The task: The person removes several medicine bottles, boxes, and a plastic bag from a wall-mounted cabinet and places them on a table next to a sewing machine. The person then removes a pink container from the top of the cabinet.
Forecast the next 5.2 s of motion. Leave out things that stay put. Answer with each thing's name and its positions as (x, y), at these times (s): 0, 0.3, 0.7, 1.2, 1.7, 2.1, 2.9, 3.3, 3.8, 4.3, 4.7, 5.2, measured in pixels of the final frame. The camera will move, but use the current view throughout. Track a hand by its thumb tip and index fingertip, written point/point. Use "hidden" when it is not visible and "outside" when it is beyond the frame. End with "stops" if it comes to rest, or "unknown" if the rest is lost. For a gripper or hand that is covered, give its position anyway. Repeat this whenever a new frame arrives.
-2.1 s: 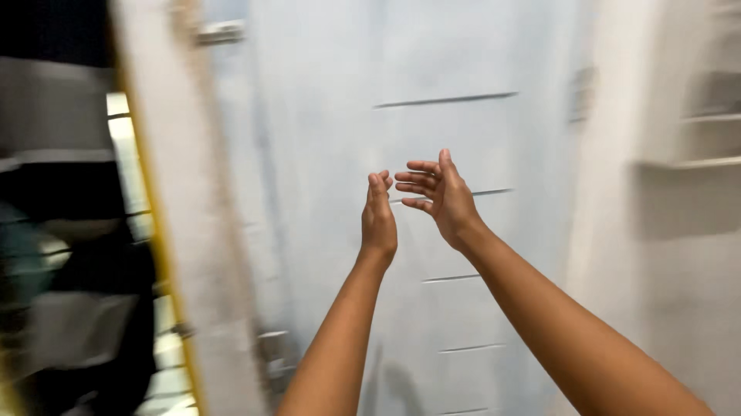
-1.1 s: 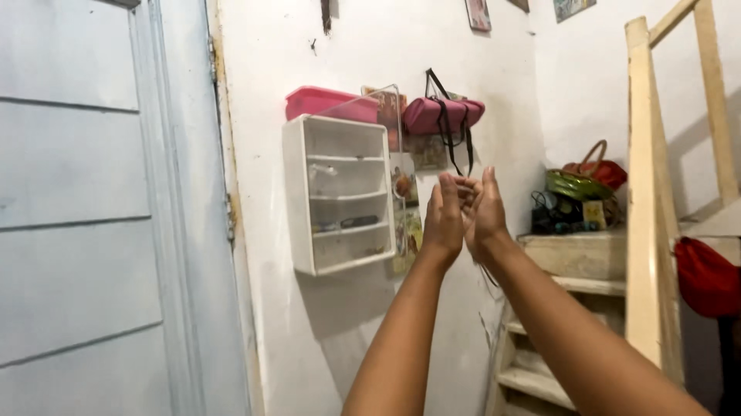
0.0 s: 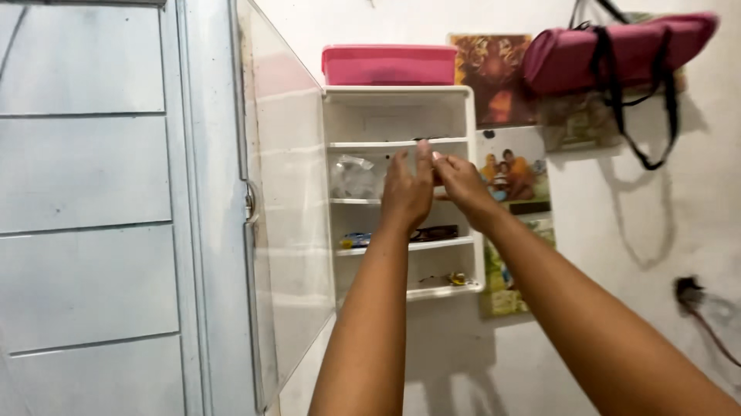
clear plastic bag: (355, 177) (355, 177) (355, 177) (355, 177) (355, 177) (355, 177) (355, 177) (368, 181) (377, 179) (383, 181) (383, 233) (373, 272)
silver foil medicine packets: (426, 138) (426, 138) (427, 137) (428, 137) (437, 138) (430, 126) (395, 160) (402, 168) (401, 171) (420, 160) (400, 202) (393, 241)
left hand: (423, 146)/(400, 150) (450, 152)/(421, 142) (423, 170)/(419, 131) (419, 169)/(417, 137) (423, 134)/(416, 136) (412, 118)/(411, 116) (369, 159)/(359, 159) (343, 174)/(348, 171) (368, 155)/(362, 153) (389, 158)/(365, 152) (395, 197)/(383, 196) (376, 231)/(371, 237)
right hand: (437, 155)/(425, 170) (446, 160)/(451, 144) (433, 144)/(440, 119) (419, 152)/(418, 133) (430, 147)/(423, 134) (421, 127)/(411, 118) (385, 167)/(383, 162) (391, 174)/(388, 171) (389, 179)/(383, 175) (403, 165)/(397, 162) (387, 212)/(379, 208) (398, 219)/(394, 212)

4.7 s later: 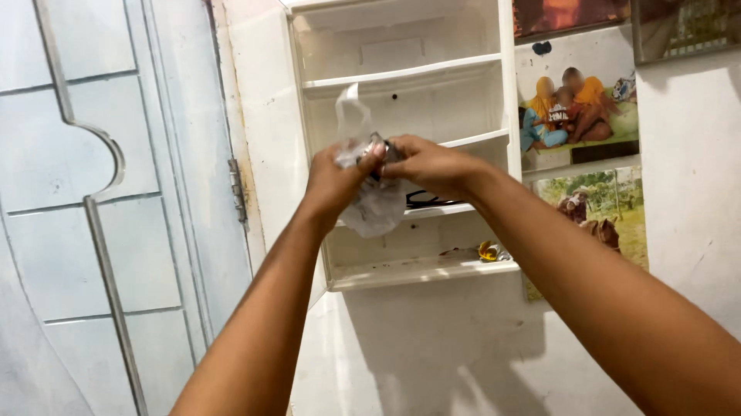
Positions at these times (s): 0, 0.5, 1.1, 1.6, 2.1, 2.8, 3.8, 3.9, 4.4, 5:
clear plastic bag: (370, 199) (365, 249) (386, 268) (418, 270) (444, 257) (442, 280) (448, 289) (446, 287) (438, 277) (431, 289)
silver foil medicine packets: (376, 156) (378, 209) (396, 229) (419, 233) hidden hidden hidden hidden (414, 237) (409, 243)
black eyeglasses: (431, 199) (431, 199) (434, 197) (429, 201) (403, 210) (409, 232) (414, 251) (412, 249) (400, 244) (394, 251)
left hand: (381, 150)/(372, 150) (367, 197)/(365, 204) (380, 224)/(382, 228) (402, 229)/(404, 233) (404, 220)/(410, 223) (410, 231)/(418, 234) (412, 249)/(425, 248) (411, 247)/(425, 246) (399, 241)/(406, 242) (396, 248)/(403, 248)
right hand: (377, 171)/(369, 167) (398, 179)/(396, 171) (449, 203)/(454, 193) (438, 203)/(441, 197) (417, 213)/(411, 200) (427, 240)/(411, 213) (439, 245)/(430, 241) (445, 242)/(430, 238) (453, 277)/(447, 247) (468, 266)/(457, 257)

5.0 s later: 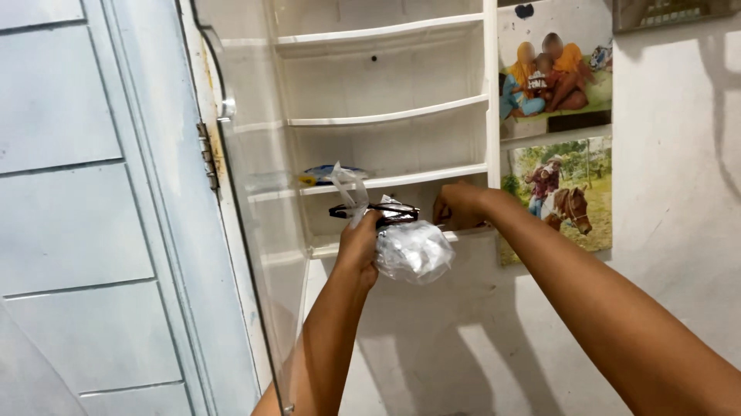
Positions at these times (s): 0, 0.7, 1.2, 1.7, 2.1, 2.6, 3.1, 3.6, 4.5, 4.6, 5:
clear plastic bag: (412, 250) (413, 250) (412, 235) (412, 220) (411, 227) (417, 226) (385, 238) (377, 246) (402, 237) (413, 239) (431, 237)
silver foil medicine packets: (391, 207) (391, 210) (390, 200) (391, 198) (391, 197) (388, 189) (364, 193) (372, 191) (387, 189) (399, 184) (411, 183)
black eyeglasses: (376, 213) (376, 215) (374, 207) (374, 198) (373, 204) (369, 196) (338, 203) (338, 204) (363, 192) (373, 191) (386, 185)
yellow and silver foil wrapper: hidden (438, 209) (420, 198) hidden hidden hidden (381, 155) (344, 155) hidden hidden hidden
blue and yellow cotton bud packet: (326, 176) (326, 176) (326, 176) (326, 176) (326, 176) (326, 176) (326, 176) (328, 176) (356, 135) (368, 133) (414, 134)
left hand: (378, 211)/(385, 212) (378, 213)/(385, 216) (376, 207)/(389, 210) (378, 197)/(392, 198) (377, 202)/(388, 206) (373, 195)/(390, 195) (342, 201)/(359, 198) (342, 202)/(349, 207) (364, 191)/(377, 197) (374, 189)/(386, 195) (386, 184)/(397, 187)
right hand: (448, 230)/(438, 222) (443, 211)/(431, 207) (419, 202)/(410, 195) (412, 197)/(400, 196) (418, 190)/(405, 198) (411, 194)/(397, 183) (383, 161)/(371, 137) (356, 171)/(337, 167) (389, 142)/(385, 142) (403, 146)/(398, 145) (443, 159)/(433, 164)

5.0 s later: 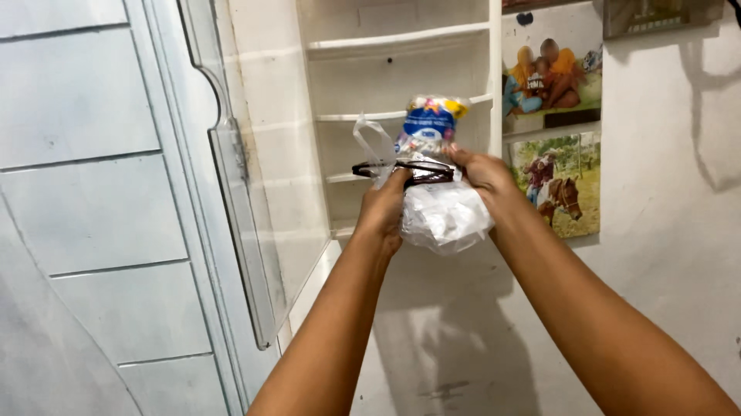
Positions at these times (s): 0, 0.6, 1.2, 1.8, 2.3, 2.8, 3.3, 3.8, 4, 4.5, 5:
clear plastic bag: (445, 216) (495, 197) (534, 41) outside outside outside outside outside outside outside outside
silver foil medicine packets: (427, 169) (467, 152) hidden hidden outside hidden hidden hidden hidden hidden hidden
black eyeglasses: (405, 171) (436, 154) outside outside outside outside outside outside outside outside outside
blue and yellow cotton bud packet: (430, 126) (495, 108) (298, 128) outside outside outside outside outside outside outside outside
left hand: (407, 170)/(414, 173) (446, 149)/(457, 159) outside outside outside outside outside outside outside outside outside
right hand: (453, 148)/(444, 153) (515, 137)/(499, 143) outside outside outside outside outside outside outside outside outside

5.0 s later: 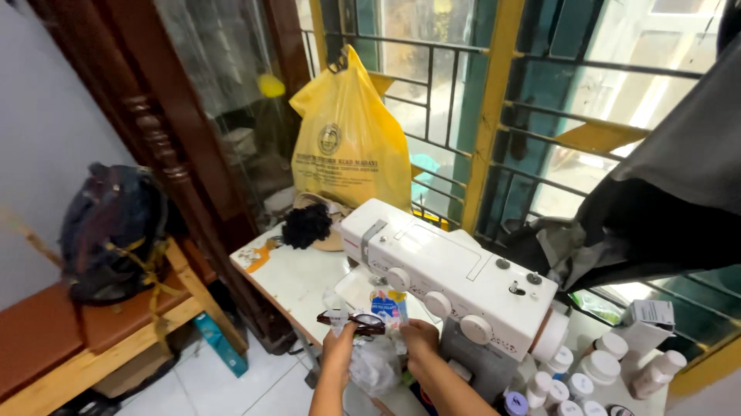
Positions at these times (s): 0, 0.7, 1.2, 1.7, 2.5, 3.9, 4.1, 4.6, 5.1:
clear plastic bag: (373, 364) (385, 335) (373, 318) (373, 318) hidden hidden hidden hidden hidden
black eyeglasses: (354, 322) (372, 307) (371, 305) hidden hidden hidden hidden hidden hidden
blue and yellow cotton bud packet: (388, 307) (401, 300) (397, 302) hidden hidden hidden hidden hidden hidden
left hand: (353, 322)/(354, 322) (366, 324)/(345, 293) (375, 319)/(341, 307) (367, 299)/(339, 280) unknown
right hand: (401, 326)/(401, 323) (404, 320)/(418, 300) (380, 349)/(378, 319) (374, 309)/(374, 297) unknown

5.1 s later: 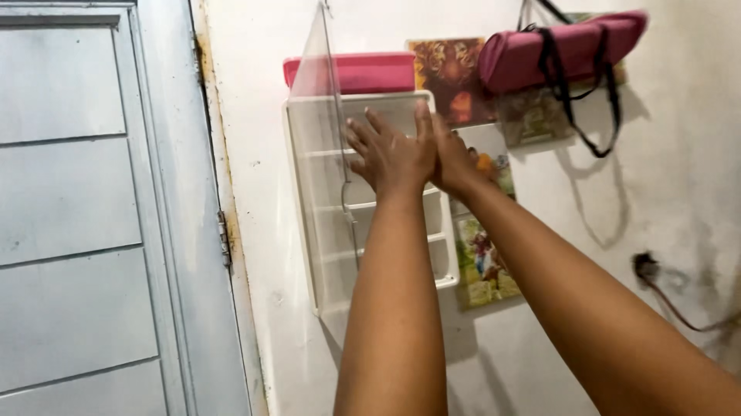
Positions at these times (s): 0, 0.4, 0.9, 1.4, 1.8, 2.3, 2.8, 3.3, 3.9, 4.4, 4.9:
pink plastic container: (351, 74) (351, 74) (351, 74) (357, 68) (361, 66) (384, 64) (405, 91) (434, 182) (454, 311) outside outside
transparent cabinet door: (322, 196) (322, 196) (308, 194) (286, 193) (302, 200) (302, 200) (302, 200) (302, 200) (302, 200) (302, 200) (302, 231)
left hand: (421, 104)/(363, 110) (403, 96)/(359, 82) (364, 92)/(324, 62) (347, 107)/(296, 57) (338, 97)/(289, 42) (349, 74)/(314, 32) (375, 110)/(306, 62) (370, 154)/(368, 180) (395, 300)/(367, 330) (394, 394)/(378, 392) outside
right hand: (409, 144)/(422, 117) (389, 107)/(402, 74) (399, 97)/(424, 57) (389, 102)/(439, 45) (401, 87)/(414, 63) (431, 65)/(434, 68) (456, 111)/(476, 54) (477, 211)/(507, 147) (525, 238)/(514, 230) (314, 331)/(369, 250) (340, 405)/(322, 303)

